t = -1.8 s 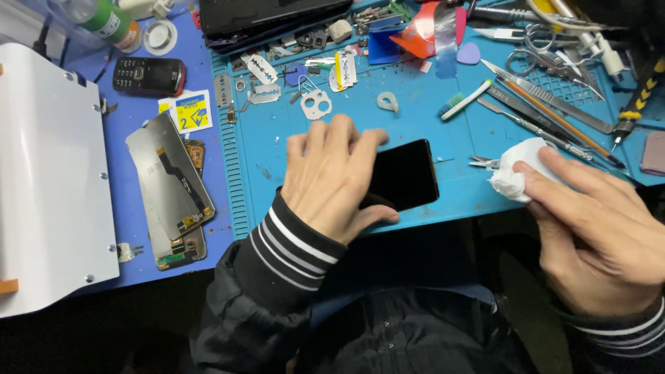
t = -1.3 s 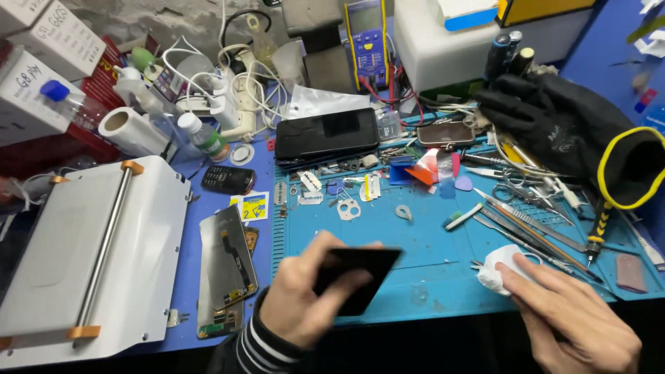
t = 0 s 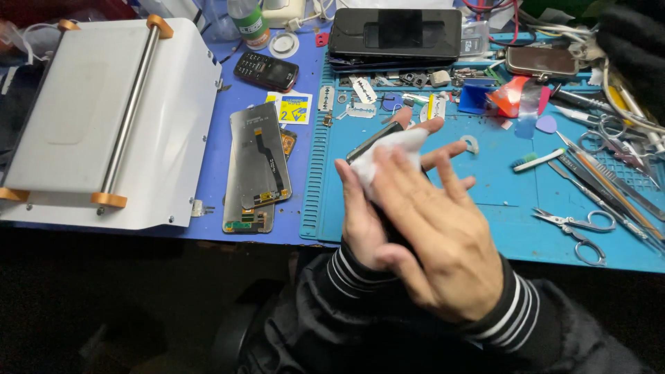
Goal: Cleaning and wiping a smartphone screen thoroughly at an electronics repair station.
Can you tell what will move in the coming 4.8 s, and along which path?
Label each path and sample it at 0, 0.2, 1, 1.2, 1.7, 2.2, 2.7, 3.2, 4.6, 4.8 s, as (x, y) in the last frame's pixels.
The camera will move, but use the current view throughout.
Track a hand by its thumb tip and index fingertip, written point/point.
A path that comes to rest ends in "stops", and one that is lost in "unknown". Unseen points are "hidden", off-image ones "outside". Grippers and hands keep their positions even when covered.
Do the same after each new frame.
black smartphone display panel: (393, 187) (383, 190) (391, 183) (391, 181) (384, 180) (371, 192) (369, 197) (367, 187) (344, 188) (354, 190)
white cleaning wipe: (387, 156) (396, 149) (368, 161) (373, 185) (372, 191) (382, 140) (379, 148) (376, 197) (397, 202) (394, 193)
left hand: (334, 158)/(406, 112) (332, 158)/(399, 112) (336, 154)/(390, 110) (336, 152)/(387, 110) (352, 179)/(383, 135) (313, 170)/(364, 116) (308, 179)/(364, 119) (296, 174)/(348, 109) (259, 177)/(318, 101) (271, 180)/(310, 108)
right hand: (382, 258)/(377, 175) (384, 242)/(380, 168) (383, 226)/(356, 177) (386, 233)/(361, 185) (381, 240)/(357, 191) (376, 213)/(360, 154) (370, 228)/(353, 166) (372, 262)/(361, 200) (384, 264)/(381, 200) (377, 259)/(378, 193)

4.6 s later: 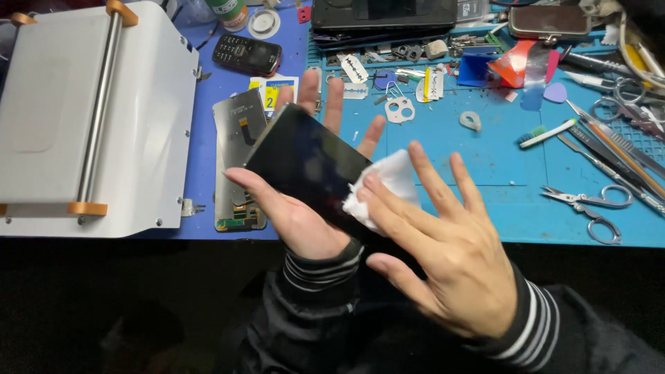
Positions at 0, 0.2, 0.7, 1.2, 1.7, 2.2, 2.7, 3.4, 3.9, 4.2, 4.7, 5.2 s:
black smartphone display panel: (327, 177) (338, 177) (337, 174) (340, 171) (344, 176) (342, 170) (346, 169) (351, 159) (329, 151) (338, 153) (293, 151) (305, 158)
white cleaning wipe: (382, 187) (378, 177) (335, 180) (314, 169) (339, 128) (358, 152) (376, 177) (385, 143) (374, 200) (353, 165) (366, 196) (363, 197)
left hand: (232, 172)/(291, 84) (246, 175)/(284, 92) (248, 180)/(285, 95) (260, 170)/(310, 92) (279, 166)/(313, 101) (256, 168)/(291, 94) (261, 166)/(296, 96) (300, 174)/(345, 104) (280, 160)/(323, 100) (279, 157)/(323, 99) (233, 169)/(281, 97) (243, 175)/(294, 101)
right hand: (372, 254)/(365, 187) (365, 249)/(361, 180) (337, 269)/(321, 182) (320, 242)/(305, 157) (323, 227)/(316, 137) (339, 267)/(328, 170) (360, 255)/(362, 167) (365, 272)/(355, 157) (363, 316)/(349, 209) (339, 291)/(323, 175) (347, 310)/(333, 196) (355, 295)/(340, 189)

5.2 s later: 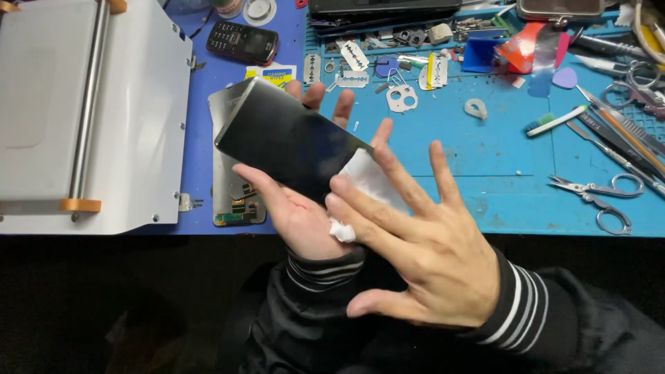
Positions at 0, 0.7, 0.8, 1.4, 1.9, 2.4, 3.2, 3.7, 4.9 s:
black smartphone display panel: (303, 150) (298, 151) (298, 152) (293, 154) (358, 167) (299, 152) (382, 98) (327, 160) (321, 175)
white cleaning wipe: (366, 192) (400, 178) (396, 183) (401, 163) (364, 127) (401, 173) (440, 200) (433, 248) (579, 182)
left hand: (238, 168)/(291, 88) (227, 169)/(268, 93) (226, 172)/(270, 92) (229, 180)/(284, 88) (244, 180)/(294, 88) (234, 170)/(290, 84) (358, 170)/(298, 89) (246, 173)/(311, 78) (253, 189)/(328, 99)
right hand: (357, 294)/(341, 183) (383, 276)/(371, 177) (375, 297)/(362, 191) (373, 257)/(371, 156) (351, 253)/(339, 136) (377, 262)/(369, 171) (439, 189)/(439, 186) (435, 229)/(415, 218) (582, 171)/(553, 172)

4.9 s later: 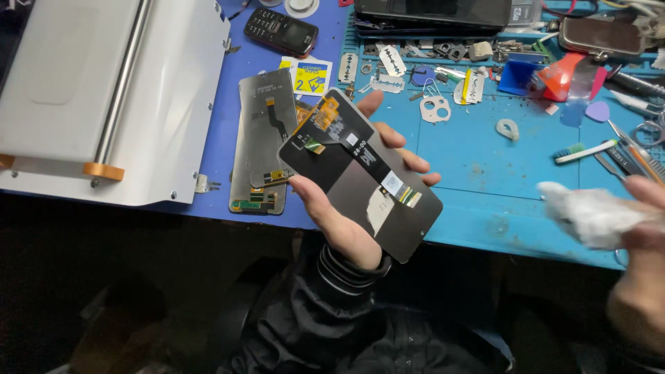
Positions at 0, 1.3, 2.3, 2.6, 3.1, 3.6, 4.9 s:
black smartphone display panel: (361, 175) (372, 160) (375, 156) (404, 162) (541, 170) (510, 211) hidden
white cleaning wipe: (592, 214) (661, 173) outside outside outside outside hidden
left hand: (294, 179)/(375, 98) (313, 146)/(384, 91) (313, 137)/(394, 82) (359, 156)/(401, 98) (390, 184)/(352, 69) (528, 189)/(581, 134) outside
right hand: (597, 203)/(568, 200) outside (642, 187)/(661, 162) (413, 246)/(476, 127) (568, 227)/(527, 146) (588, 242)/(490, 210) unknown

